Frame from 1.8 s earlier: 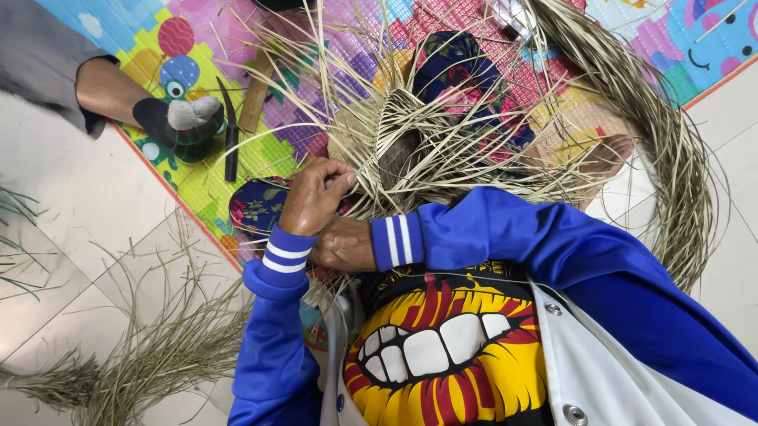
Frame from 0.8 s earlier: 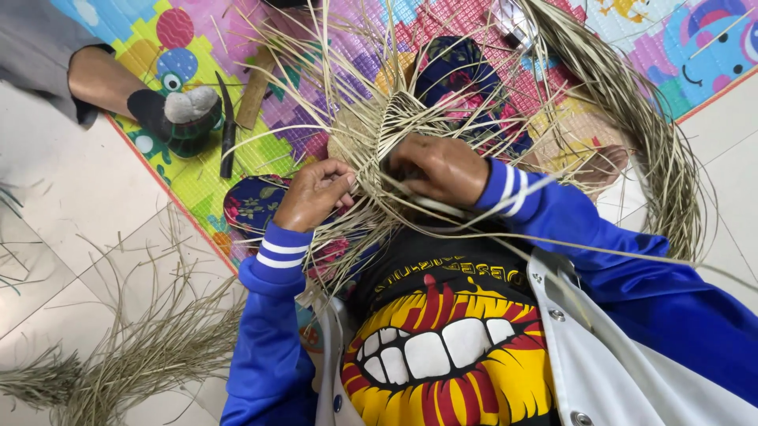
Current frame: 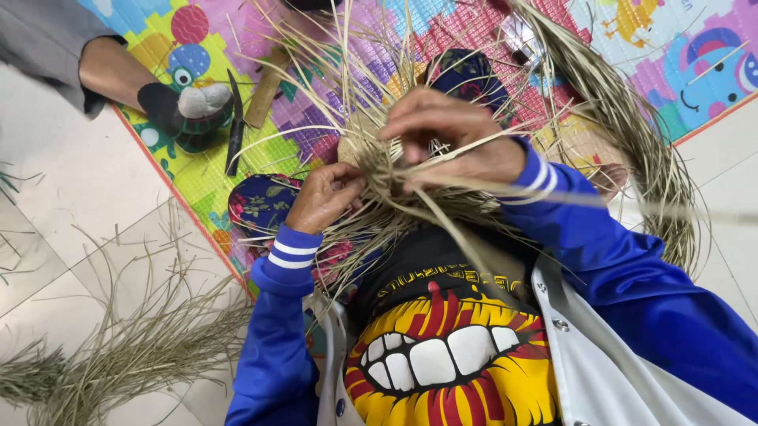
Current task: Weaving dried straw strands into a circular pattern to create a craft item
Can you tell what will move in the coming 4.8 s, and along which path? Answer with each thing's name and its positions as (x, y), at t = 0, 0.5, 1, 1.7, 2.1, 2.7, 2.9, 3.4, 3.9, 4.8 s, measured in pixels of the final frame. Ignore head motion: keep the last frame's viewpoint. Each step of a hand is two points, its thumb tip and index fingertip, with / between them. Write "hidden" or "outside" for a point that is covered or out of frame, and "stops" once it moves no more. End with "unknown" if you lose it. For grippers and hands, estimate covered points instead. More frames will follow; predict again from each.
left hand: (364, 185)/(367, 179) (367, 188)/(368, 181) (364, 183)/(368, 183) (365, 179)/(368, 175) (366, 178)/(368, 175) (374, 173)/(368, 179) (371, 174)/(368, 173) (374, 169)/(371, 182) (379, 173)/(379, 178) (379, 172)/(377, 167)
right hand: (406, 184)/(389, 144) (371, 180)/(367, 174) (361, 175)/(368, 163) (360, 158)/(363, 148) (372, 177)/(378, 169) (366, 157)/(367, 144) (374, 169)/(378, 156) (385, 170)/(384, 165) (391, 170)/(390, 166) (381, 168)/(384, 161)

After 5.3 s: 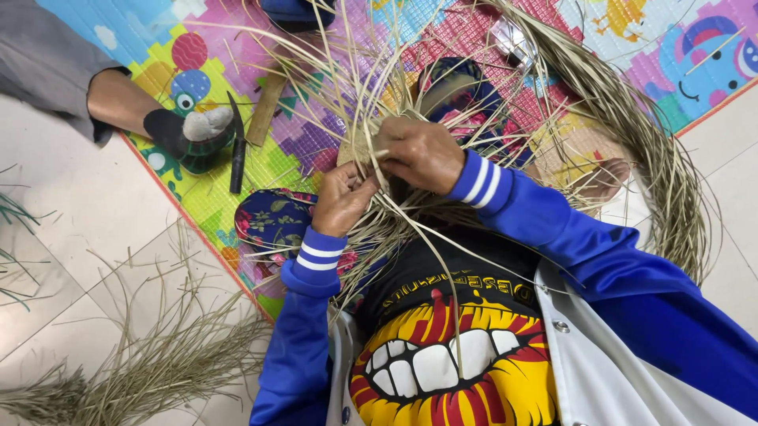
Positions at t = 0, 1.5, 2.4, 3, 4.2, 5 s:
left hand: (380, 178)/(379, 178) (373, 170)/(368, 173) (264, 109)/(279, 113) (371, 169)/(364, 176) (374, 171)/(362, 160) (373, 175)/(373, 161)
right hand: (376, 165)/(379, 162) (389, 152)/(386, 164) (448, 242)/(427, 254) (384, 160)/(386, 157) (374, 135)/(381, 131) (378, 172)/(374, 163)

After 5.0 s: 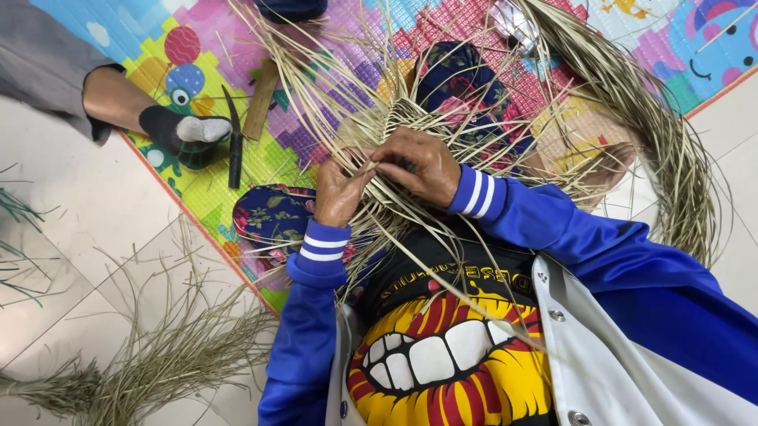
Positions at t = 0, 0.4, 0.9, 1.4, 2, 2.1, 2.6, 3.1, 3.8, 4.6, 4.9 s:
left hand: (374, 168)/(374, 154) (375, 154)/(365, 155) (311, 133)/(311, 139) (353, 194)/(353, 184) (346, 187)/(348, 187) (342, 184)/(345, 189) (350, 182)/(350, 176) (356, 181)/(350, 172) stops
right hand: (378, 165)/(374, 157) (371, 204)/(374, 201) (335, 282)/(328, 279) (311, 272)/(312, 268) (343, 232)/(339, 235) (358, 183)/(355, 181) (366, 167)/(361, 168) (365, 165)/(367, 159) (385, 171)/(368, 142) (354, 183)/(351, 171) (353, 183)/(359, 159)

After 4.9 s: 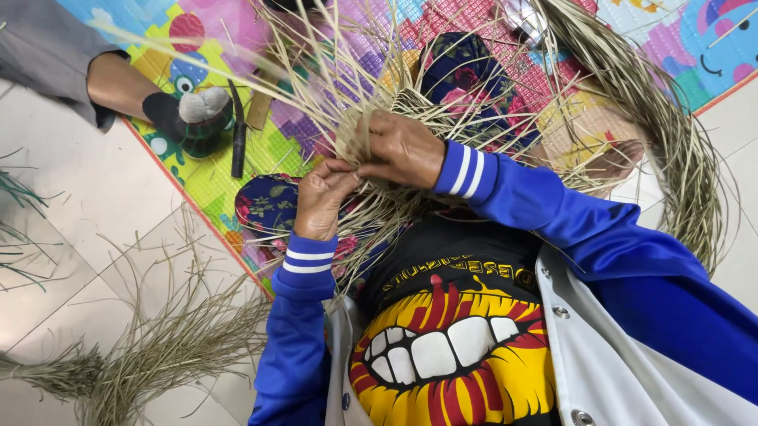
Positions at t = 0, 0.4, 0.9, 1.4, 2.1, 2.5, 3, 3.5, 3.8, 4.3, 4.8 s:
left hand: (360, 178)/(351, 166) (359, 174)/(350, 160) (368, 175)/(354, 158) (363, 163)/(357, 158) (366, 168)/(360, 161) (364, 156)/(365, 161) (369, 163)/(367, 171) (369, 168)/(365, 162) (372, 160)/(369, 173) (377, 164)/(369, 168) (376, 160)/(372, 160)
right hand: (357, 173)/(363, 149) (365, 178)/(372, 172) (350, 158)/(355, 149) (368, 176)/(372, 171) (364, 162)/(366, 142) (374, 173)/(372, 167) (357, 128)/(364, 123) (372, 164)/(379, 153) (381, 170)/(387, 167) (371, 148)/(379, 140) (386, 171)/(388, 163)

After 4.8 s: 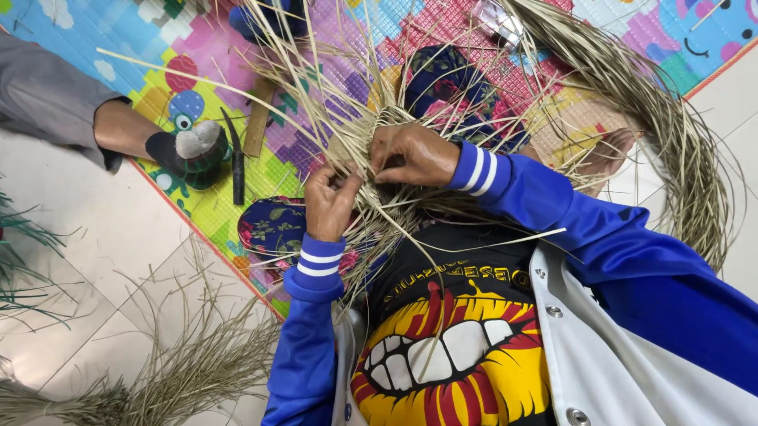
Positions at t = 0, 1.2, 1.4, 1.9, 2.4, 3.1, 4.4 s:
left hand: (363, 172)/(359, 173) (363, 170)/(360, 167) (365, 172)/(364, 166) (363, 172)/(359, 164) (365, 171)/(360, 163) (362, 168)/(361, 160) (332, 142)/(334, 151)
right hand: (372, 182)/(374, 175) (358, 161)/(361, 154) (356, 151)/(356, 146) (374, 114)/(370, 115) (374, 163)/(365, 156) (351, 130)/(352, 125) (399, 238)/(404, 248)

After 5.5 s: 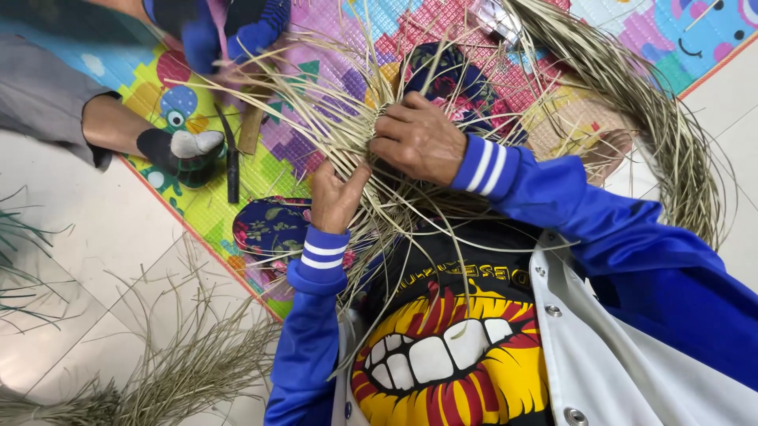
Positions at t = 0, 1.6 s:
left hand: (365, 167)/(361, 164) (325, 149)/(323, 147)
right hand: (370, 148)/(379, 145) (377, 186)/(363, 164)

